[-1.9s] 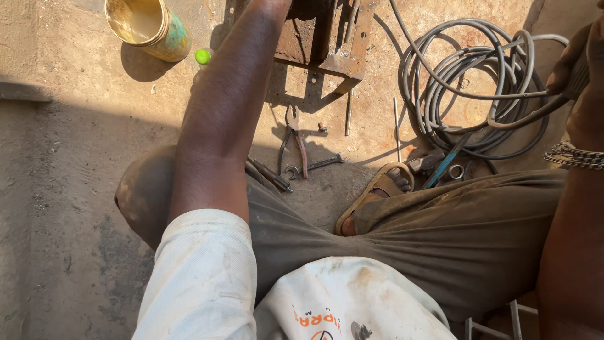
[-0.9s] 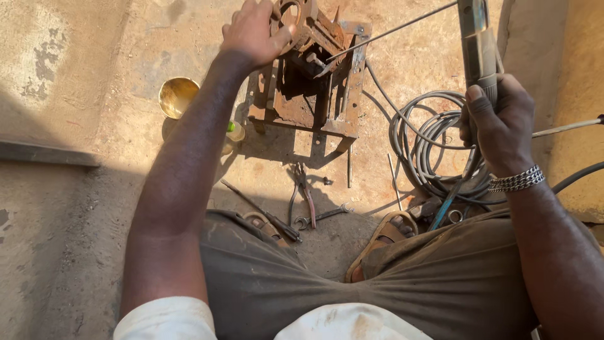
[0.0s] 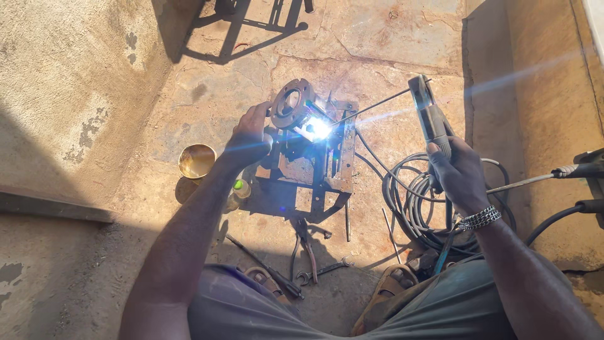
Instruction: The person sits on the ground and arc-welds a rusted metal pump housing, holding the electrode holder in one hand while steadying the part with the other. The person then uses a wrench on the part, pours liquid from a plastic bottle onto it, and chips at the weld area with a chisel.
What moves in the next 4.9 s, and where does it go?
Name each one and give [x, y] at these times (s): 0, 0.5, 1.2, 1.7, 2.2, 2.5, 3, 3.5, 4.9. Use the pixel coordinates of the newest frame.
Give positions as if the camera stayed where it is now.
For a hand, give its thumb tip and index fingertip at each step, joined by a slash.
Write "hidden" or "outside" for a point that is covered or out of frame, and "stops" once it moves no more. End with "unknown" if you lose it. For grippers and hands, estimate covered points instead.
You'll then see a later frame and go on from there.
left hand: [263, 135]/[268, 104] [263, 139]/[269, 109] [267, 142]/[272, 110] [268, 142]/[273, 112] [269, 143]/[273, 112] [269, 146]/[272, 115] [270, 146]/[271, 114] [270, 149]/[273, 117] [270, 153]/[271, 120]

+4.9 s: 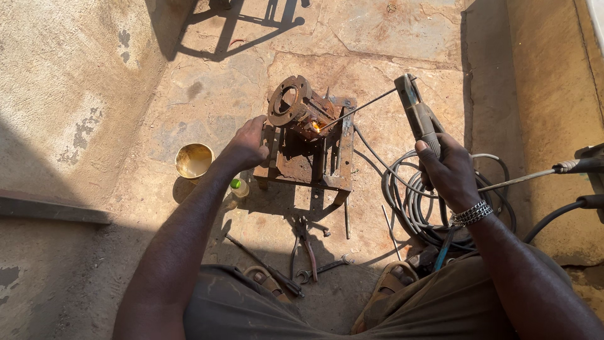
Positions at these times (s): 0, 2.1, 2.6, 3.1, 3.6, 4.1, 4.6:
electrode holder with welding rod: [418, 117] [494, 163] [497, 158] [469, 147] [419, 141] [409, 143] [411, 142]
rusted metal pump housing: [299, 108] hidden hidden [313, 145] [299, 134] stops
right hand: [418, 146]/[421, 147] [511, 162]/[489, 168] [514, 158]/[493, 163] [471, 157]/[469, 163] [418, 170]/[428, 160] [409, 171]/[419, 162] [411, 172]/[418, 162]

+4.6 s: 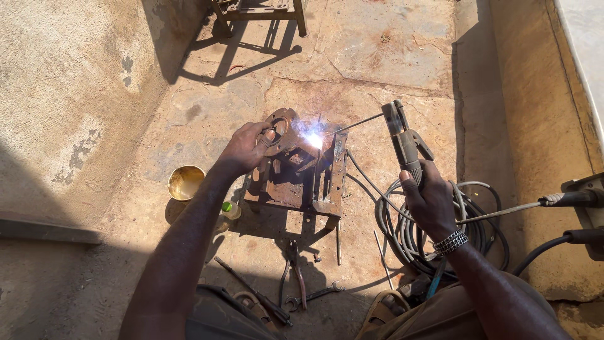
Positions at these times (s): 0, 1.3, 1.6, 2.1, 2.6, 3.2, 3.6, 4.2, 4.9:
electrode holder with welding rod: [404, 144] [403, 144] [403, 143] [423, 139] [435, 140] [437, 138] [430, 136] [422, 141] [393, 143]
left hand: [272, 134]/[268, 125] [275, 136]/[267, 127] [275, 136]/[267, 127] [272, 142]/[263, 127] [282, 151]/[282, 134] [300, 144]/[283, 119] [297, 148]/[284, 121] [297, 135]/[282, 128] [291, 144]/[274, 132]
right hand: [403, 173]/[411, 165] [402, 172]/[411, 165] [402, 172]/[411, 164] [419, 167]/[420, 169] [429, 169]/[430, 170] [430, 165]/[430, 167] [423, 164]/[425, 163] [418, 169]/[419, 172] [393, 171]/[399, 165]

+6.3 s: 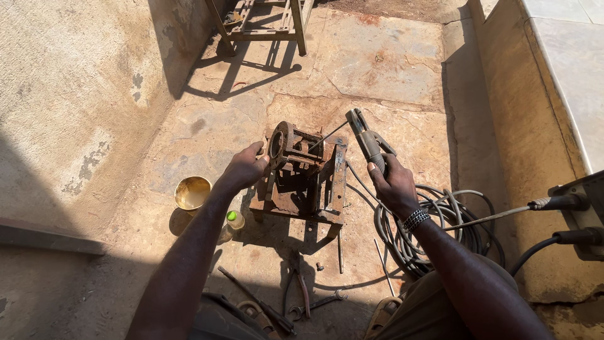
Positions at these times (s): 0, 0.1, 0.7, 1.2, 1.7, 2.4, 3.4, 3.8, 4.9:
electrode holder with welding rod: [366, 142] [366, 142] [364, 144] [363, 141] [358, 144] [356, 144] [354, 144] [353, 146] [346, 147]
left hand: [266, 158]/[258, 143] [266, 158]/[258, 143] [269, 160]/[262, 142] [265, 179]/[270, 151] [263, 185]/[271, 155] [261, 185]/[268, 156] [259, 185]/[266, 155] [258, 186]/[267, 156] [257, 190]/[264, 157]
right hand: [371, 165]/[377, 160] [370, 166]/[377, 160] [369, 167]/[376, 160] [364, 167]/[374, 153] [359, 170]/[371, 151] [357, 171]/[368, 153] [354, 171]/[366, 151] [353, 173]/[365, 153] [347, 172]/[360, 151]

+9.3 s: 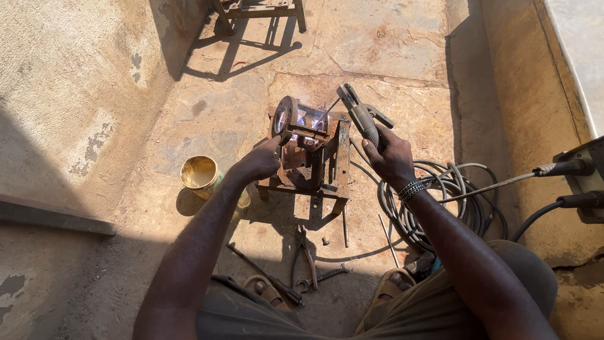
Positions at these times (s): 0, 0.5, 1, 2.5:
electrode holder with welding rod: [360, 114] [361, 113] [359, 114] [420, 94]
right hand: [361, 139]/[372, 123] [361, 137]/[373, 120] [360, 139]/[371, 122] [417, 124]/[421, 115]

